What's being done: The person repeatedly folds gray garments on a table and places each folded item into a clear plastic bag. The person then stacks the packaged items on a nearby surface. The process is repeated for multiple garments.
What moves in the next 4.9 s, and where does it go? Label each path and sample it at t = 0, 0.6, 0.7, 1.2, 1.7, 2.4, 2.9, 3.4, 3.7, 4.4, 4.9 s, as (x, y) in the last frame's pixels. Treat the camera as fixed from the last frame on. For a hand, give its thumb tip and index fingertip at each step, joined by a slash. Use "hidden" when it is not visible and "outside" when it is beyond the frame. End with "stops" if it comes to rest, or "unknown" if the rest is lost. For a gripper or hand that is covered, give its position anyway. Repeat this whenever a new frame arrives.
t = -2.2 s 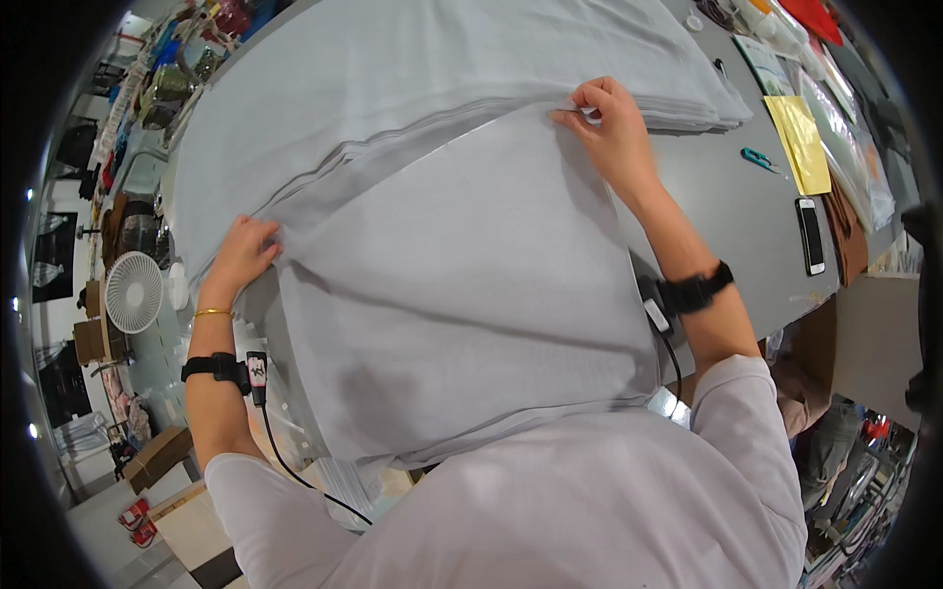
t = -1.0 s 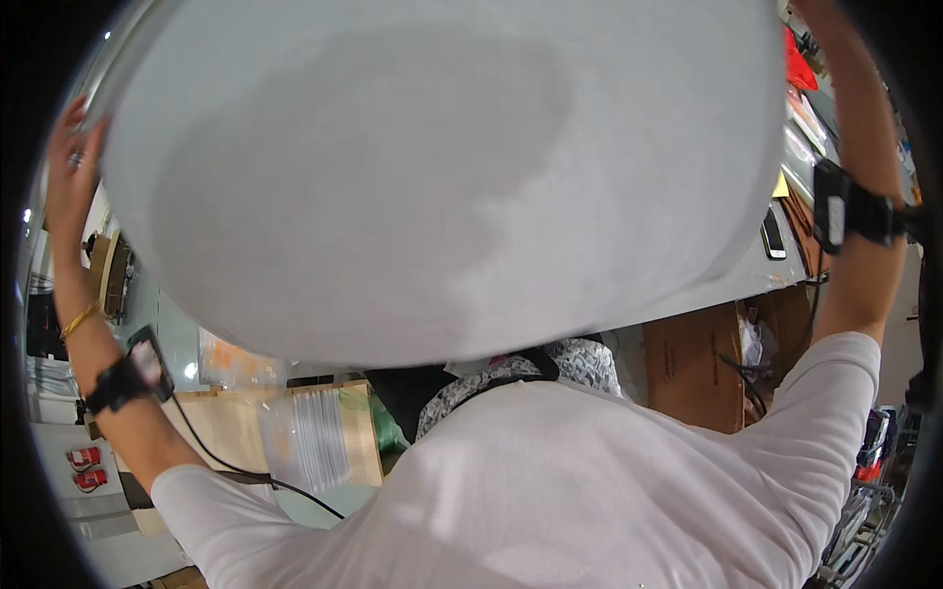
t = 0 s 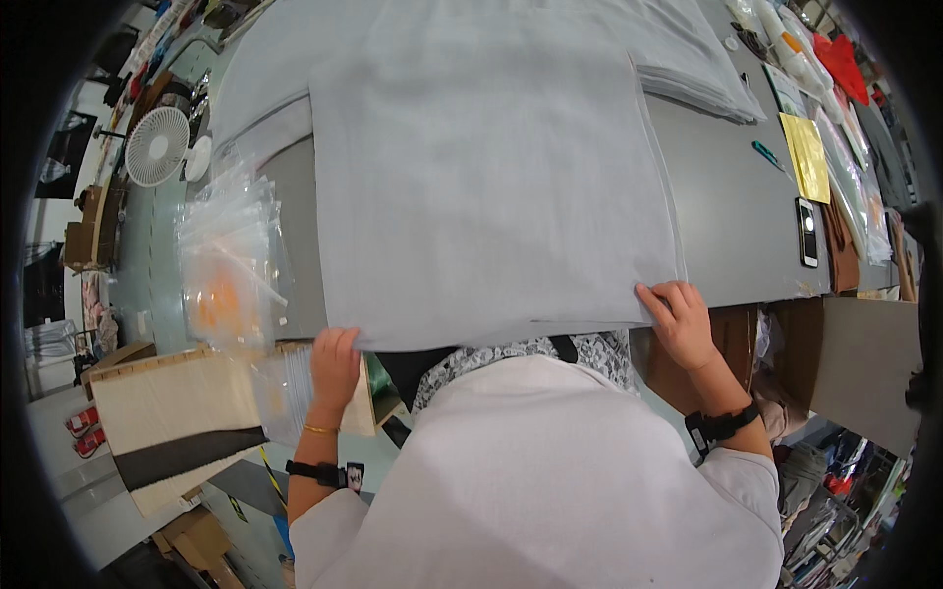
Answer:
gray garment: (486, 184) (483, 192) (485, 189) (487, 191) (488, 161) (464, 177) (455, 184) (511, 170) stops
clear plastic bag with gold print: hidden hidden hidden hidden hidden hidden hidden (231, 280) (226, 279) (269, 254) (385, 227)
left hand: (363, 355)/(358, 328) (296, 226)/(304, 224) (307, 221)/(311, 215) (283, 307)/(281, 286) (348, 181)/(335, 144) (372, 180)/(389, 185) (423, 206)/(411, 164) (234, 265)/(228, 262) (224, 256)/(224, 256) (247, 239)/(247, 223) (333, 200)/(343, 187)
right hand: (657, 319)/(640, 292) (656, 181)/(651, 177) (647, 176)/(648, 166) (698, 254)/(699, 230) (644, 135)/(669, 128) (407, 186)/(413, 159) (496, 206)/(487, 149) (534, 354)/(498, 339) (583, 538)/(533, 570) (778, 231)/(802, 222) (778, 226)/(799, 213)

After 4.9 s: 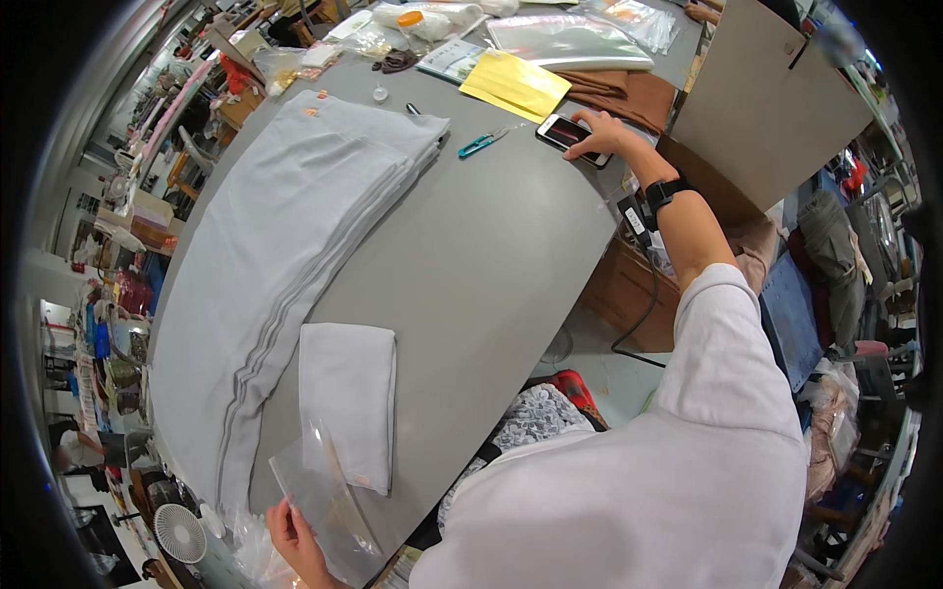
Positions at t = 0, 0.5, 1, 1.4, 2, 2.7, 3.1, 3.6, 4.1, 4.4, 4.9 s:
gray garment: (349, 401) (349, 401) (349, 401) (349, 401) (349, 401) (365, 401) (400, 403) (392, 429) (335, 447) (324, 442) (321, 444)
clear plastic bag with gold print: (332, 498) (361, 487) (406, 511) (413, 495) (400, 510) (282, 439) (323, 470) (311, 464) (328, 448) (320, 446) (319, 447)
left hand: (292, 510)/(289, 498) (353, 516)/(350, 508) (372, 538)/(369, 533) (377, 525)/(375, 520) (378, 548)/(368, 542) (344, 444)/(311, 430) (373, 475)/(363, 462) (350, 488)/(336, 459) (451, 476)/(410, 457) (431, 462)/(378, 447) (360, 492)/(334, 480)
right hand: (565, 160)/(571, 120) (379, 503)/(358, 505) (406, 484)/(396, 479) (405, 488)/(389, 489) (436, 453)/(427, 452) (351, 414)/(332, 373) (402, 419)/(375, 408) (381, 457)/(356, 446) (381, 441)/(347, 445) (349, 454)/(314, 436) (389, 487)/(346, 471)

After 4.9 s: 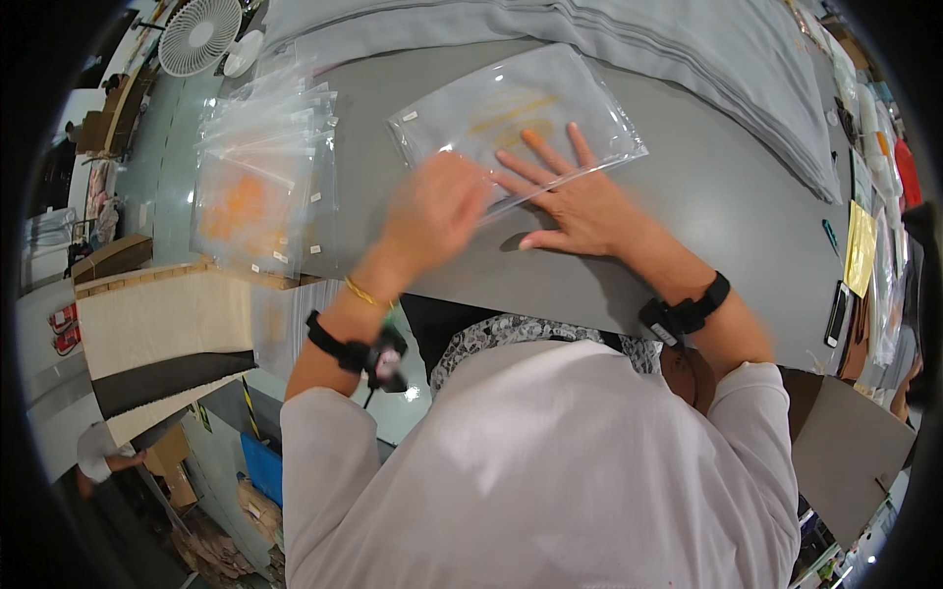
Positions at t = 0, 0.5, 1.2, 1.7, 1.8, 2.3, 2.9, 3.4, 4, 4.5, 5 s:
gray garment: (519, 133) (500, 138) (496, 130) (508, 136) (498, 141) (400, 295) (294, 308) (277, 314) hidden hidden hidden
clear plastic bag with gold print: (519, 133) (500, 138) (496, 130) (508, 135) (500, 140) (400, 295) (293, 308) (277, 315) hidden hidden hidden
gray garment: (693, 18) (693, 18) (693, 18) (693, 18) (693, 18) (693, 18) (693, 18) (693, 18) outside (706, 42) (674, 51)
left hand: (501, 216)/(498, 174) (504, 198)/(518, 140) (437, 238)/(442, 226) (433, 242)/(427, 244) (436, 250)/(430, 249) (329, 307)/(332, 274) (293, 338)/(299, 326) (257, 340)/(266, 330) outside/(577, 10) (415, 31)/(447, 43) (345, 39)/(358, 29)
right hand: (518, 245)/(496, 178) (539, 234)/(531, 168) (519, 225)/(515, 186) (561, 203)/(553, 194) (621, 177)/(611, 164) (518, 195)/(510, 173) (634, 195)/(634, 191) (735, 124)/(738, 123) (807, 81)/(794, 71) (771, 222)/(779, 209) (806, 411)/(821, 394)

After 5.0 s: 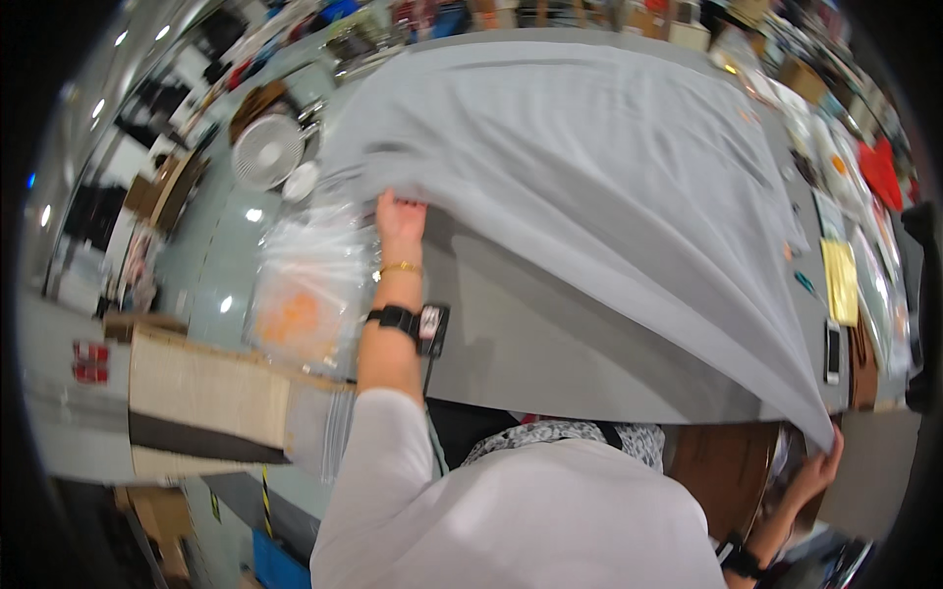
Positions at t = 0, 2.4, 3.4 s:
gray garment: (604, 191) (430, 57) (545, 294)
left hand: (387, 186)/(396, 178) (124, 205)/(99, 175) (394, 266)/(393, 258)
right hand: (821, 450)/(832, 428) (888, 253)/(894, 246) (694, 294)/(696, 288)

